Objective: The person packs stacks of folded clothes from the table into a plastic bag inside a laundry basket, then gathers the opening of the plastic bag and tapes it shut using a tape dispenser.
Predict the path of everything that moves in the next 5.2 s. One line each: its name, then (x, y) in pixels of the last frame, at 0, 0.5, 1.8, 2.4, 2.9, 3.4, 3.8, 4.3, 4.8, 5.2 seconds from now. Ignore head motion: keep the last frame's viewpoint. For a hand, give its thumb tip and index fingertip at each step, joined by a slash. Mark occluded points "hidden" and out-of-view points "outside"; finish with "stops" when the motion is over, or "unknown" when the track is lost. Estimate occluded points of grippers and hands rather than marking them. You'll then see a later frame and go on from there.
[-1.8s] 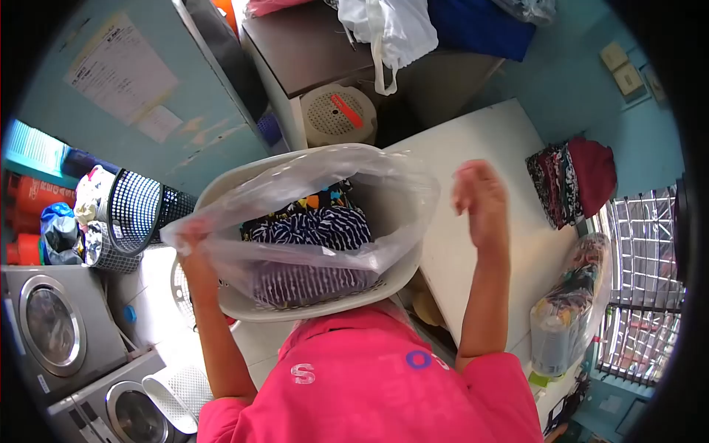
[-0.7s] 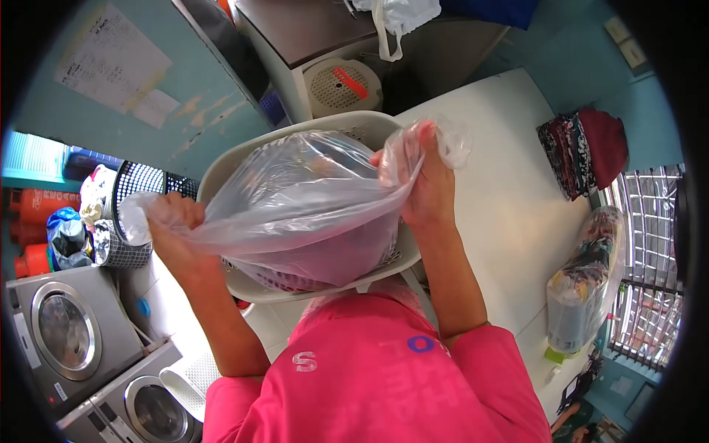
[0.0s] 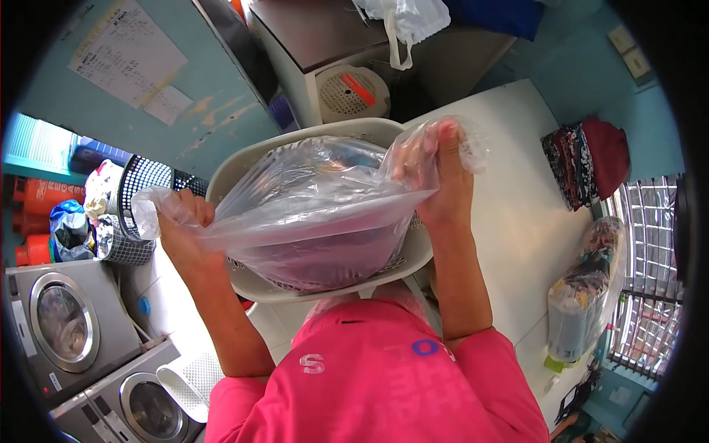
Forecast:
clear plastic bag: (316, 210) (332, 200) (328, 219) (328, 219) (328, 219) (306, 203) (321, 202) (328, 210) stops
folded clothes stack with navy striped top: (321, 227) (326, 216) (329, 225) (330, 220) (332, 219) (313, 210) stops
left hand: (158, 191)/(176, 212) (135, 267)/(105, 239) (293, 221)/(289, 198) (305, 238)/(306, 190) (297, 243)/(308, 183) (296, 201)/(303, 142) (324, 282)/(343, 254) (388, 320)/(425, 242) (580, 181)/(574, 166) (577, 117)/(563, 123)
right hand: (461, 124)/(429, 150) (480, 151)/(479, 133) (344, 215)/(330, 191) (334, 222)/(320, 183) (355, 227)/(324, 189) (342, 169)/(314, 134) (389, 114)/(384, 98) (496, 142)/(497, 127) (585, 224)/(576, 219) (598, 211)/(587, 206)

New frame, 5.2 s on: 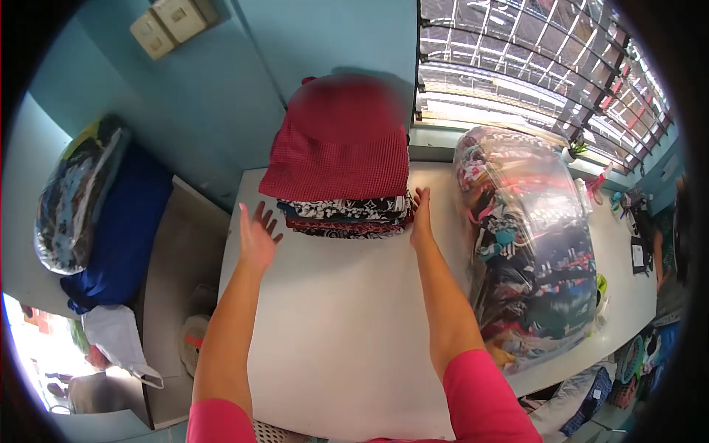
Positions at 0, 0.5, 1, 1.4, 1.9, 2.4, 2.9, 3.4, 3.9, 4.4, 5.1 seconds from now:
folded clothes stack with maroon top: (341, 146) (340, 153) (327, 240) (316, 372) (321, 381) (304, 411) (304, 411) (305, 407) (325, 427) outside (299, 437)
folded clothes stack with navy floral top: (346, 227) (351, 234) (354, 310) (351, 406) (354, 413) stops
left hand: (243, 203)/(267, 205) (276, 197)/(295, 197) (268, 295)/(278, 286) (269, 422)/(271, 398) (283, 414)/(276, 403) outside outside outside outside outside outside
right hand: (428, 187)/(418, 189) (406, 181)/(395, 183) (409, 260)/(397, 258) (391, 365)/(382, 347) (408, 385)/(402, 366) outside outside outside/(319, 442) (306, 431)/(288, 423) (234, 442)/outside (348, 386)/(333, 387)

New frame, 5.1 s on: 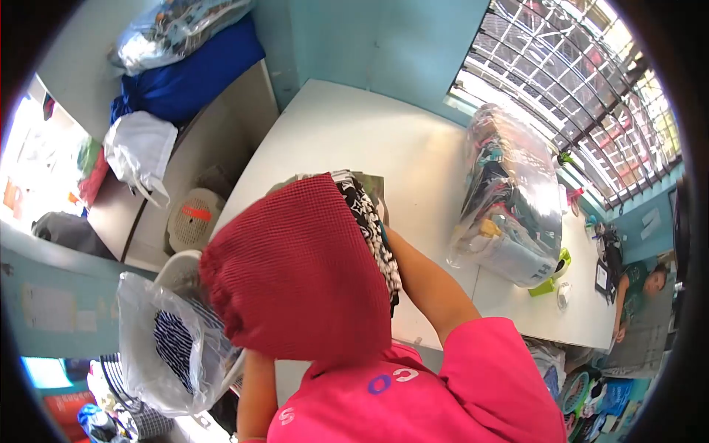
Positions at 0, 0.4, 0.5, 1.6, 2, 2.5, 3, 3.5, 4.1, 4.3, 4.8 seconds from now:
clear plastic bag: (175, 346) (175, 346) (175, 346) (175, 346) (175, 346) (175, 346) (175, 346) (152, 369) (181, 339) (160, 360) (160, 369)
folded clothes stack with maroon top: (301, 271) (319, 261) (323, 261) (158, 389) (152, 379) (174, 346) (166, 350) (163, 351) (155, 357) (153, 351) (177, 343)
left hand: (275, 298)/(294, 291) (272, 289)/(284, 276) (270, 283)/(280, 270) (196, 434)/(176, 420) (146, 413)/(146, 393) (193, 369)/(195, 357) (222, 367)/(220, 368) (183, 395)/(173, 387) (150, 390)/(154, 388) (125, 401)/(127, 399) (126, 412)/(127, 410)
right hand: (372, 214)/(354, 222) (371, 239)/(380, 221) (365, 241)/(377, 232) (121, 359)/(127, 346) (131, 356)/(137, 348) (149, 333)/(140, 319) (171, 362)/(154, 344) (177, 355)/(155, 338) (196, 389)/(177, 395) (193, 385)/(180, 396) (181, 382)/(179, 371)

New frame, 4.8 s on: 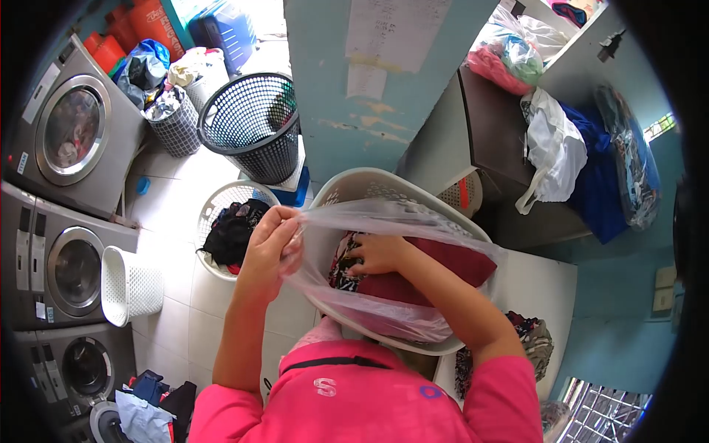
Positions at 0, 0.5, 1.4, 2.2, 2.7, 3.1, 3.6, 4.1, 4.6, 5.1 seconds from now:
clear plastic bag: (393, 269) (396, 270) (399, 261) (395, 245) stops
folded clothes stack with maroon top: (415, 271) (412, 277) (441, 270) stops
folded clothes stack with camouflage top: (536, 346) (536, 346) (536, 346) (536, 346) (528, 365) (556, 379) (526, 368) (519, 367) (528, 372) (522, 378)
left hand: (294, 219)/(300, 220) (308, 225)/(319, 224) (306, 217)/(311, 197) (479, 371)/(475, 353) (480, 366)/(473, 349) (491, 371)/(490, 356) (506, 371)/(505, 360) (497, 357)/(495, 344) (522, 374)/(517, 371) (508, 359)/(515, 374)
right hand: (349, 272)/(350, 254) (333, 272)/(337, 264) (349, 287)/(353, 280) (514, 399)/(546, 387) (520, 382)/(526, 373) (535, 400)/(551, 389) (497, 381)/(521, 371) (493, 376)/(518, 368) (502, 381)/(523, 372) (510, 407)/(535, 394)

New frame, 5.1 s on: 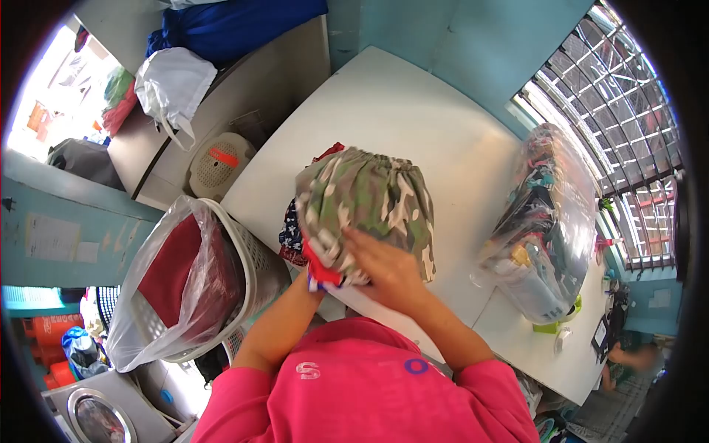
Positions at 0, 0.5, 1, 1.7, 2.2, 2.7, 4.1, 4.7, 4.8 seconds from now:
folded clothes stack with camouflage top: (366, 216) (342, 240) (350, 253) (282, 293) (272, 314) (299, 339) (329, 346) (330, 305) (336, 292)
left hand: (328, 223)/(353, 223) (289, 248)/(320, 251) (283, 248)/(314, 246) (263, 225)/(291, 219) (263, 230)/(276, 249) (293, 246)/(323, 246) (310, 379)/(328, 367) (289, 357)/(294, 334) (285, 314)/(284, 291)
right hand: (354, 277)/(348, 236) (442, 240)/(442, 203) (415, 259)/(402, 237) (292, 362)/(251, 316) (306, 374)/(256, 339) (328, 379)/(271, 345) (317, 338)/(283, 318) (355, 283)/(326, 290) (363, 265)/(336, 268)

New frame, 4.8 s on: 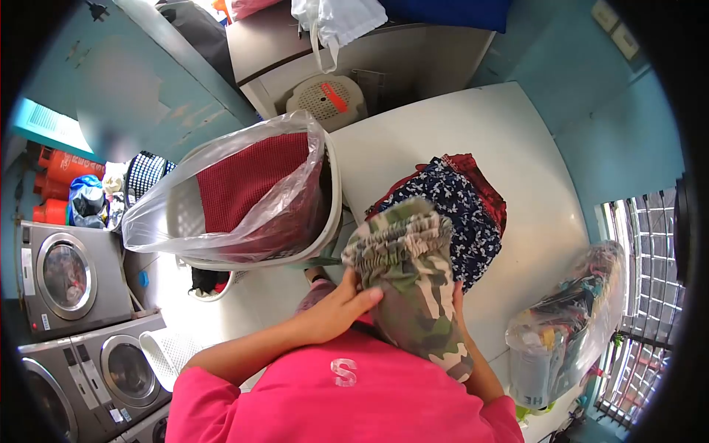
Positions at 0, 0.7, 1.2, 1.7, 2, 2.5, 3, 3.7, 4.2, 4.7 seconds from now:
clear plastic bag: (233, 190) (233, 190) (217, 217) (251, 210) (247, 204) (236, 207) (218, 201) (197, 203) (187, 201) (180, 196)
folded clothes stack with camouflage top: (410, 286) (358, 218) (188, 129) (185, 160) (200, 188) (149, 191) (169, 186) (184, 219) (200, 227) (200, 211)
left hand: (378, 289)/(375, 262) (238, 220)/(228, 179) (142, 217)/(126, 199) (143, 194)/(148, 184) (149, 197)/(156, 185) (142, 196)/(145, 179) (136, 202)/(137, 182) stops
right hand: (454, 277)/(421, 264) (360, 246)/(351, 206) (181, 166)/(196, 138) (177, 217)/(185, 191) (188, 244)/(185, 232) (131, 186)/(124, 164) (175, 220)/(164, 220) (181, 227)/(175, 226) (193, 204)/(192, 202) (161, 188)/(168, 177)

